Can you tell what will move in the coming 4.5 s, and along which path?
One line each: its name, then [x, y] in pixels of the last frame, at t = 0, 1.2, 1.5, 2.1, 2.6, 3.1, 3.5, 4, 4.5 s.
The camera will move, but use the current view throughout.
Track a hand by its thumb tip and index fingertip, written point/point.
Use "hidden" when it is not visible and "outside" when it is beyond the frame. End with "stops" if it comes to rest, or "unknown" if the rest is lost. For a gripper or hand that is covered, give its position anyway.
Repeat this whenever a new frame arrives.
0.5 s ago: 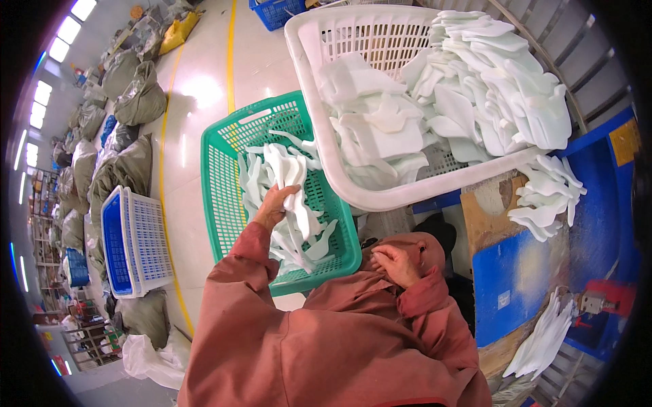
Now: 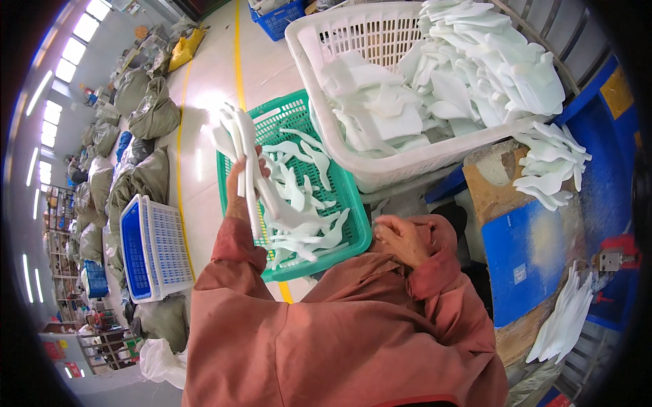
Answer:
bunch of white foam pieces: [250, 171] [379, 149] [469, 173] [558, 160] [557, 136] [555, 140] [551, 139] [549, 135] [542, 137]
left hand: [242, 159]/[257, 147] [372, 212]/[374, 164] [468, 230]/[471, 188] [554, 169]/[559, 137] [558, 148]/[558, 111] [562, 140]/[571, 130] [560, 130]/[563, 125] [561, 119]/[567, 111] [542, 126]/[556, 114]
right hand: [377, 229]/[374, 222] [385, 220]/[408, 169] [460, 225]/[472, 193] [509, 267]/[516, 248] [492, 272]/[495, 256] [487, 274]/[492, 260] [482, 281]/[486, 266] [478, 288]/[482, 275] [474, 288]/[479, 276]

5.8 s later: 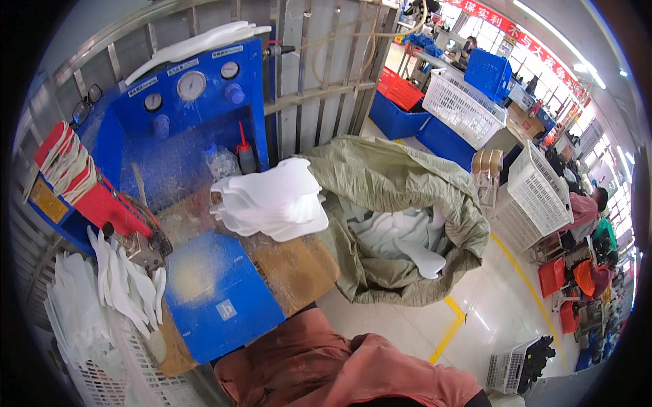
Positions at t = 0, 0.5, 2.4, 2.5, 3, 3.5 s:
single white foam piece: hidden hidden hidden hidden [314, 148] [241, 286]
left hand: [237, 385]/[240, 389] [245, 363]/[245, 366] [245, 352]/[240, 337] [243, 350]/[240, 335] [222, 371]/[217, 352] outside
right hand: [349, 337]/[350, 343] [350, 334]/[350, 340] [308, 173]/[301, 165] [318, 157]/[312, 149] [344, 144]/[333, 123] [270, 280]/[255, 267]

